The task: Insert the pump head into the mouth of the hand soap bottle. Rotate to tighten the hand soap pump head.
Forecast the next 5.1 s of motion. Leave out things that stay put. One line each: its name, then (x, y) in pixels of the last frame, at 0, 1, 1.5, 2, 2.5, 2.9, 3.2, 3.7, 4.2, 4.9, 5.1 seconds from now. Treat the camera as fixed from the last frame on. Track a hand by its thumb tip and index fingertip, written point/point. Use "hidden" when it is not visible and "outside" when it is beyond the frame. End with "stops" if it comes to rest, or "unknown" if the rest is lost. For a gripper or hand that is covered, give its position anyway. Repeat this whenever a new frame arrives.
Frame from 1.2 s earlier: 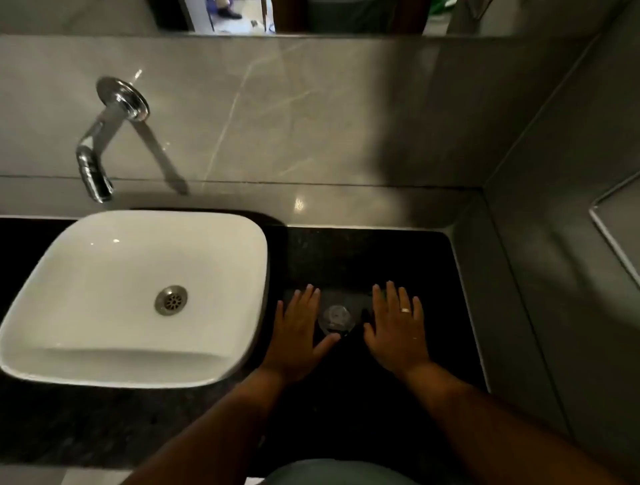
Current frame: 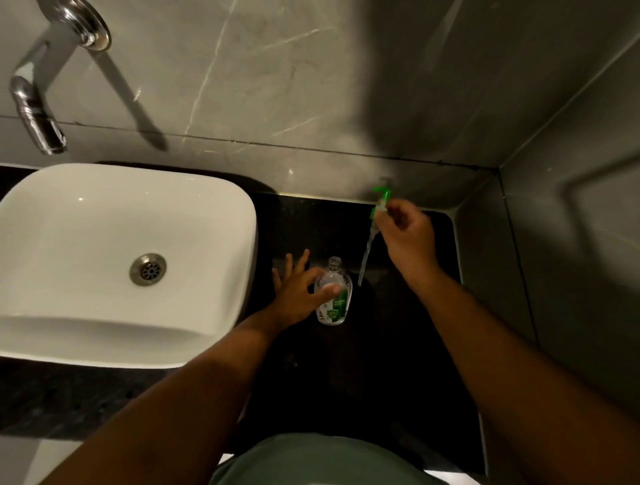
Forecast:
clear hand soap bottle with green label: (334, 295) (332, 299) (332, 301) (334, 305) (334, 306) (335, 305) (339, 307) (333, 303) stops
green pump head with dip tube: (381, 200) (337, 255) (333, 255) (342, 262) (342, 266) (342, 265) (353, 269) (336, 259) (336, 262) (341, 266) (337, 261)
left hand: (339, 287)/(332, 274) (341, 293)/(331, 273) (339, 294)/(330, 272) (342, 301)/(334, 274) (344, 301)/(335, 278) (345, 302)/(334, 276) (349, 306)/(340, 280) (340, 298)/(329, 276) stops
right hand: (376, 211)/(377, 208) (333, 264)/(336, 255) (325, 275)/(345, 248) (323, 275)/(337, 251) (321, 280)/(341, 269) (328, 284)/(345, 262) (327, 281)/(348, 253) (329, 277)/(341, 253) (326, 278)/(325, 264) (329, 279)/(325, 272) (323, 271)/(328, 271)

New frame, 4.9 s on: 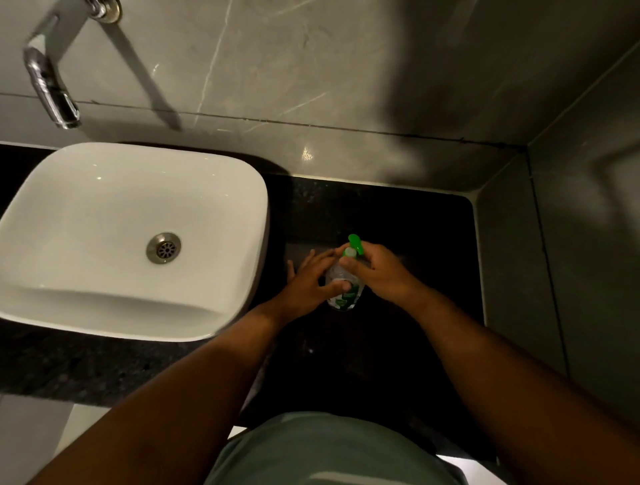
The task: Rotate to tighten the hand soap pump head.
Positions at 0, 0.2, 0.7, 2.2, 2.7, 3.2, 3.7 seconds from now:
green pump head with dip tube: (353, 247) (349, 242) (349, 246) (353, 245) (351, 255) (359, 275) (360, 284)
left hand: (351, 280)/(346, 247) (351, 278)/(342, 248) (351, 280)/(342, 251) (351, 282)/(347, 253) (353, 289)/(345, 260) (357, 296)/(350, 265) (361, 298)/(353, 263)
right hand: (340, 260)/(337, 253) (335, 251)/(340, 252) (348, 261)/(357, 225) (345, 264)/(339, 251) (339, 268)/(349, 252) (346, 291)/(358, 262) (375, 287)/(350, 279)

